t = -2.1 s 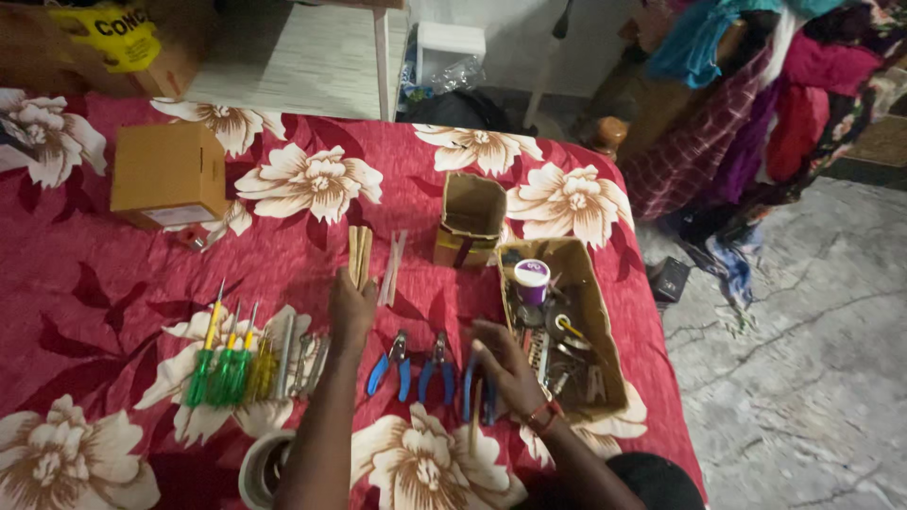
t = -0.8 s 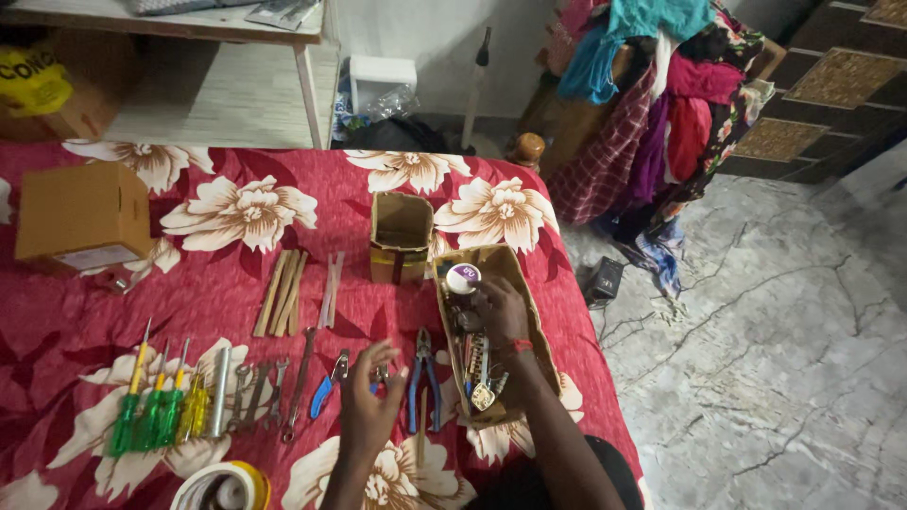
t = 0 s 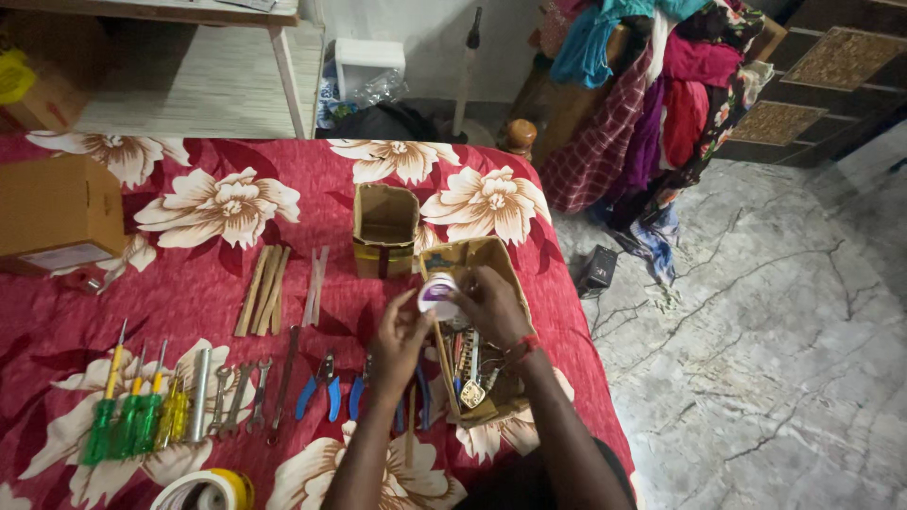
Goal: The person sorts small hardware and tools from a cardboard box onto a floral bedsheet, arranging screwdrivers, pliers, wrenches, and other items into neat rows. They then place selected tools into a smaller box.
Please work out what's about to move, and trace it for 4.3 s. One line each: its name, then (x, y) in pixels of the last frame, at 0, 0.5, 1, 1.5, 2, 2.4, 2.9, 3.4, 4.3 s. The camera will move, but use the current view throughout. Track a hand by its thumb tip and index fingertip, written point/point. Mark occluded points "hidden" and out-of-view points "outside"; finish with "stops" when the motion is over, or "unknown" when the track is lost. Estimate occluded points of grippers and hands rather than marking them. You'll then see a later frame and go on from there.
small jar with purple and white lid: (438, 297) (384, 311) stops
black magnifying glass: hidden (456, 315) (459, 305) (387, 322) (395, 333) (430, 283) (425, 274) (377, 318) (342, 284)
left hand: (429, 315)/(414, 295) (374, 317)/(370, 311) (366, 333)/(350, 320) (401, 332)/(378, 299) (370, 341)/(372, 332) (407, 417)/(413, 422) (408, 458)/(415, 453) (396, 426)/(407, 430) (349, 300)/(341, 308)
right hand: (456, 298)/(465, 287) (488, 291)/(475, 263) (473, 291)/(471, 286) (416, 330)/(414, 316) (421, 338)/(416, 329) (439, 314)/(426, 318) (439, 310)/(433, 308) (415, 323)/(414, 322) (443, 308)/(442, 295)

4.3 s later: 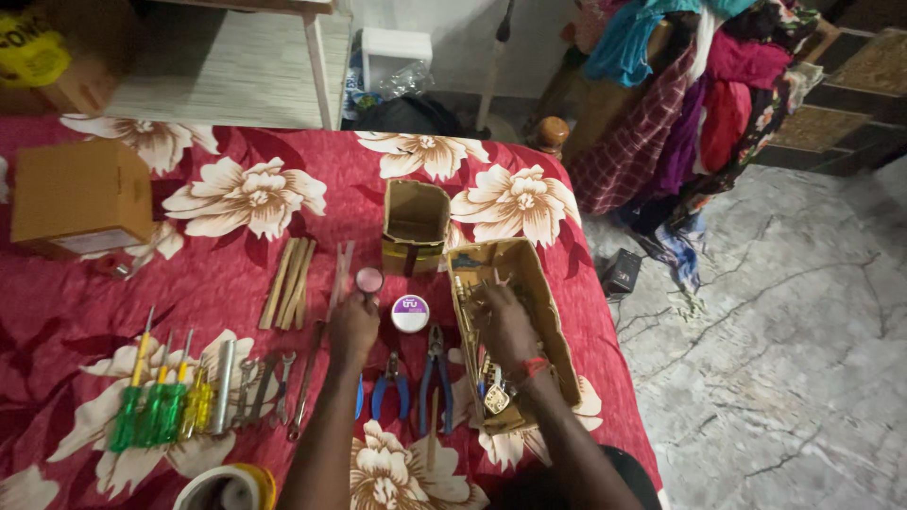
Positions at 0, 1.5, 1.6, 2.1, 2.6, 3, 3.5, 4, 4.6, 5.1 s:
small dark tape roll: hidden (603, 275) (613, 274) (603, 276) (588, 281) (575, 284) (588, 284) (602, 279) (593, 286) (574, 288)
dark grinding disc: (523, 320) (523, 320) (523, 320) (523, 320) (523, 320) (523, 320) (523, 320) (523, 320) (523, 320) (459, 308)
thin yellow tool: (533, 330) (533, 330) (533, 330) (533, 330) hidden hidden hidden (518, 312) hidden hidden
left hand: (375, 297)/(366, 305) (589, 400)/(587, 381) (596, 391)/(604, 383) (608, 387)/(622, 337) (526, 330)/(504, 299) (526, 326)/(515, 302) (533, 325)/(543, 316) (519, 315)/(521, 310) (528, 334)/(526, 300) (516, 320)/(521, 301)
right hand: (475, 314)/(475, 300) (613, 269)/(604, 265) (619, 269)/(613, 263) (604, 270)/(599, 265) (582, 279)/(578, 277) (563, 282)/(560, 282) (572, 281)/(569, 280) (593, 277)/(586, 276) (577, 281)/(576, 278) (560, 283)/(558, 285)

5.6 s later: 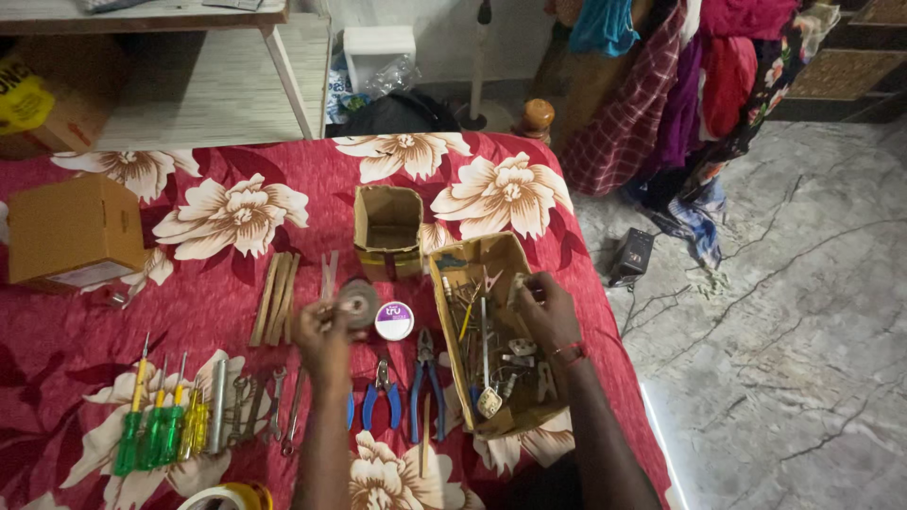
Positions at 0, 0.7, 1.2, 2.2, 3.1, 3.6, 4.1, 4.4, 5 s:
small dark tape roll: (517, 289) (496, 292) (469, 301) (343, 246) (340, 258) stops
dark grinding disc: (356, 305) (349, 249) (347, 248) hidden hidden hidden hidden hidden hidden
long pale gray rod: (485, 340) (485, 340) (485, 340) (485, 340) (487, 290) (316, 331) (296, 249) (296, 281) (296, 281)
white ceramic connector: (522, 347) (522, 347) (522, 347) (522, 347) (522, 347) hidden hidden hidden (466, 362)
left hand: (343, 307)/(333, 307) (347, 257)/(349, 249) (400, 302)/(397, 293) (334, 251)/(325, 239) (460, 376)/(445, 348) (335, 365)/(334, 353) (315, 267)/(291, 244) (341, 318)/(333, 307) (445, 385)/(438, 353)
right hand: (520, 286)/(523, 289) (503, 292)/(506, 290) (478, 300)/(480, 296) (503, 334)/(493, 324) (492, 305)/(493, 304) (454, 340)/(460, 329) (502, 349)/(484, 315) (500, 356)/(504, 339) (482, 352)/(472, 343)

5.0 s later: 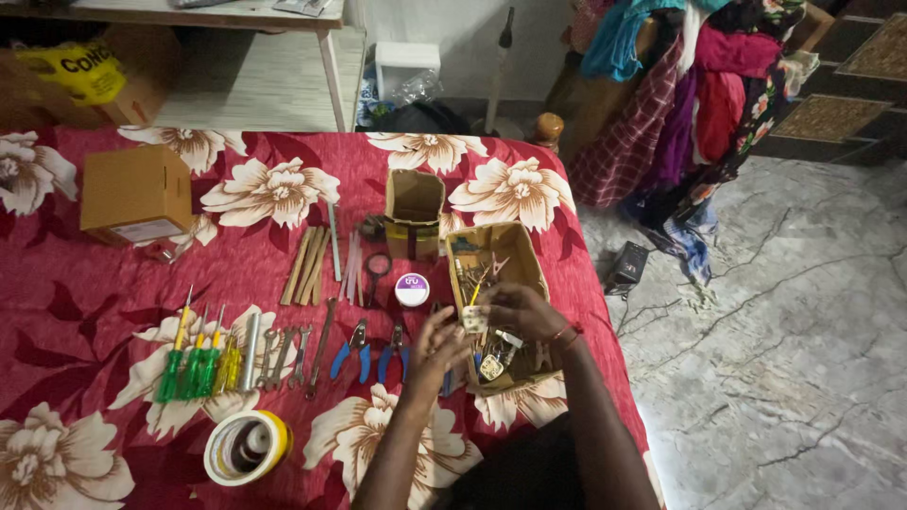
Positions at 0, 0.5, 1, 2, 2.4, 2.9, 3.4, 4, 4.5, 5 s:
white ceramic connector: (475, 319) (441, 346) (433, 369) (429, 359) (427, 356) (426, 359) (413, 347) (384, 309) stops
white ceramic connector: (490, 367) (490, 367) (490, 367) (433, 353) (431, 352) (430, 357) (414, 346) (384, 309) stops
small silver metal piece: (509, 339) (509, 339) (509, 339) (509, 339) (509, 339) (509, 339) (509, 339) (509, 339) (477, 346) (440, 355)
left hand: (457, 334)/(451, 311) (440, 360)/(437, 325) (428, 356)/(438, 342) (434, 364)/(427, 337) (432, 364)/(420, 337) (435, 368)/(423, 339) (409, 359)/(402, 340) (373, 314)/(365, 305) (399, 331)/(389, 317) (430, 328)/(449, 329)
right hand: (488, 312)/(480, 305) (501, 332)/(502, 318) (500, 354)/(486, 337) (442, 346)/(439, 336) (440, 337)/(433, 339) (433, 351)/(431, 342) (433, 343)/(431, 332) (511, 290)/(515, 286) (498, 339)/(500, 313) (478, 312)/(478, 304)

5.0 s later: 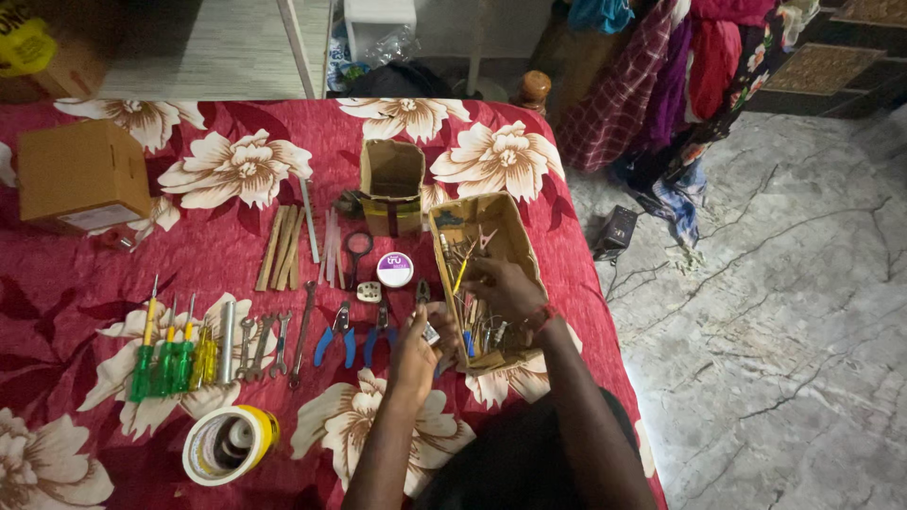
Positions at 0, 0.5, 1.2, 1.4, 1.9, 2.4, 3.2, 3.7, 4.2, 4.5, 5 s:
small silver metal piece: (429, 334) (430, 359) (431, 394) stops
left hand: (418, 308)/(438, 308) (435, 327)/(444, 335) (446, 325)/(432, 307) (427, 319)/(434, 313) (425, 327)/(427, 324) (447, 327)/(436, 310) (418, 336)/(432, 342) (433, 322)/(433, 332) (418, 327)/(415, 333) (418, 350)/(407, 359) (410, 357)/(401, 351)
right hand: (469, 289)/(468, 280) (501, 312)/(490, 279) (474, 300)/(475, 290) (461, 290)/(455, 288) (460, 294)/(479, 286) (468, 291)/(471, 277) (464, 311)/(474, 304) (440, 303)/(442, 288) (424, 310)/(423, 308) (470, 318)/(468, 303) (468, 342)/(465, 325)

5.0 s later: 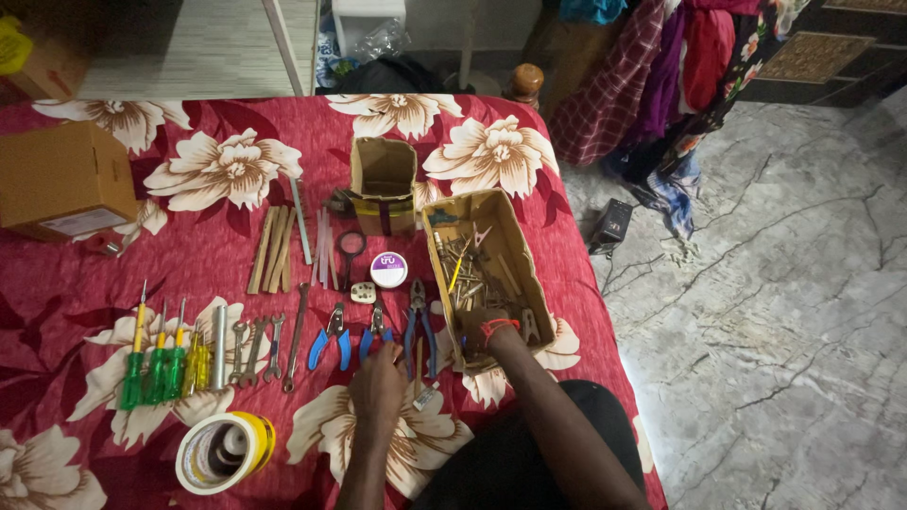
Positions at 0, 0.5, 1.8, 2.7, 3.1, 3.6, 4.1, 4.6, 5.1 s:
small blue-handled tool: (466, 333) (467, 324) (429, 414) stops
thin yellow tool: (455, 275) (455, 275) (455, 275) (380, 358) (400, 375) (395, 402) stops
pink clothespin: (480, 237) (480, 237) (480, 237) (480, 237) hidden hidden hidden (457, 255) (369, 359)
left hand: (403, 357)/(395, 352) (406, 356)/(396, 351) (398, 358)/(385, 348) (392, 367)/(393, 366) (408, 390)/(394, 391) (406, 369)/(391, 356) (414, 351)/(402, 336) (398, 327)/(392, 308) (387, 362)/(386, 353)
right hand: (463, 341)/(459, 324) (468, 330)/(470, 310) (468, 270)/(452, 257) (450, 289)/(447, 281) (478, 262)/(477, 233) (470, 254)/(487, 243) (477, 265)/(492, 251) (453, 266)/(459, 255) (494, 290)/(482, 267)

